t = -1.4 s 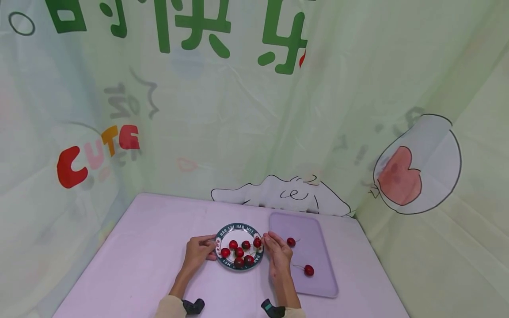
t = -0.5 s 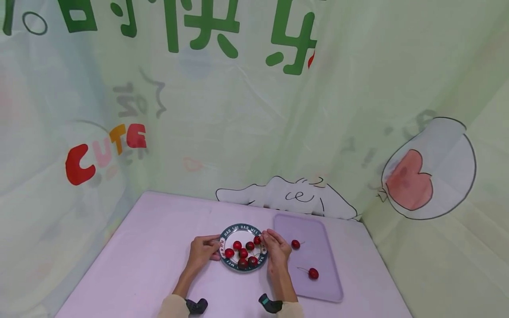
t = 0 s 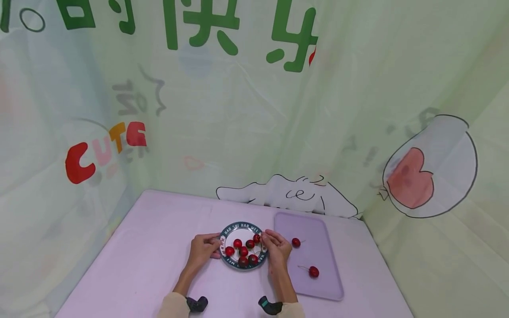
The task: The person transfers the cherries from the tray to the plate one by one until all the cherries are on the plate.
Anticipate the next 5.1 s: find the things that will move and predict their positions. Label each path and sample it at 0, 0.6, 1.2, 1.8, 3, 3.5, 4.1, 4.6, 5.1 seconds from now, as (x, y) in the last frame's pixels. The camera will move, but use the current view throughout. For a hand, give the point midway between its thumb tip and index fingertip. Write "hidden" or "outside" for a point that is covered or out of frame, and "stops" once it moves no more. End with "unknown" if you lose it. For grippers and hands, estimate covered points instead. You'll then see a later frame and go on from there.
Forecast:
right hand: (277, 231) (277, 239) (274, 244) (275, 246) (301, 257) (311, 264) stops

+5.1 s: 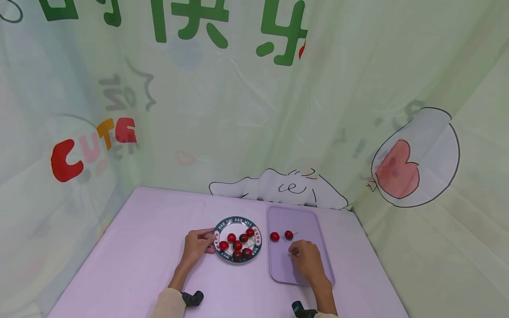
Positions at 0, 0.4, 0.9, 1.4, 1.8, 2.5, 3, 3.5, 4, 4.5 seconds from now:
red cherry: hidden hidden (290, 258) (288, 255) (283, 253) (279, 252) (278, 252) (278, 252) (276, 252) (273, 251)
right hand: (303, 254) (302, 251) (300, 246) (302, 244) (303, 243) (303, 245) (302, 246) (301, 246) (299, 246) (297, 245)

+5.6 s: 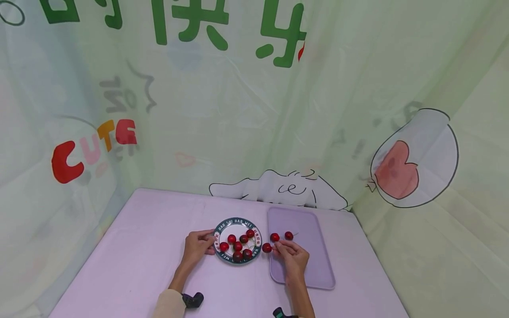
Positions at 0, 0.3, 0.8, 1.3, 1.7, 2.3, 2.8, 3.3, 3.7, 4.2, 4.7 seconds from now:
red cherry: (266, 248) (264, 246) (261, 246) (258, 245) (256, 243) (253, 240) (249, 237) (247, 235) stops
right hand: (290, 241) (287, 239) (284, 237) (283, 237) (280, 235) (276, 232) (271, 228) (270, 227) stops

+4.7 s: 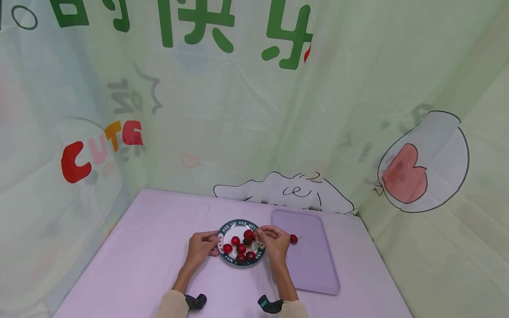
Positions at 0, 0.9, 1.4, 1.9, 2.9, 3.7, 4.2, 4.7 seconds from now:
right hand: (271, 227) (268, 228) (265, 228) (261, 229) (256, 236) (263, 237) (275, 237) (280, 238)

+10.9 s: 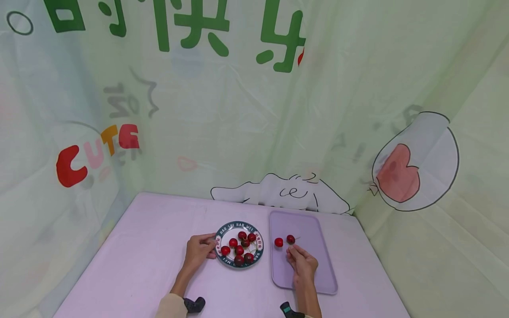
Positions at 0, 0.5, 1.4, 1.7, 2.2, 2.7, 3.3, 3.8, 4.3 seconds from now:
red cherry: (278, 242) (276, 241) (270, 242) (269, 241) (266, 241) (261, 241) (258, 239) (256, 238) (253, 238)
right hand: (302, 244) (301, 244) (294, 243) (294, 242) (291, 241) (287, 242) (284, 240) (280, 238) (277, 238)

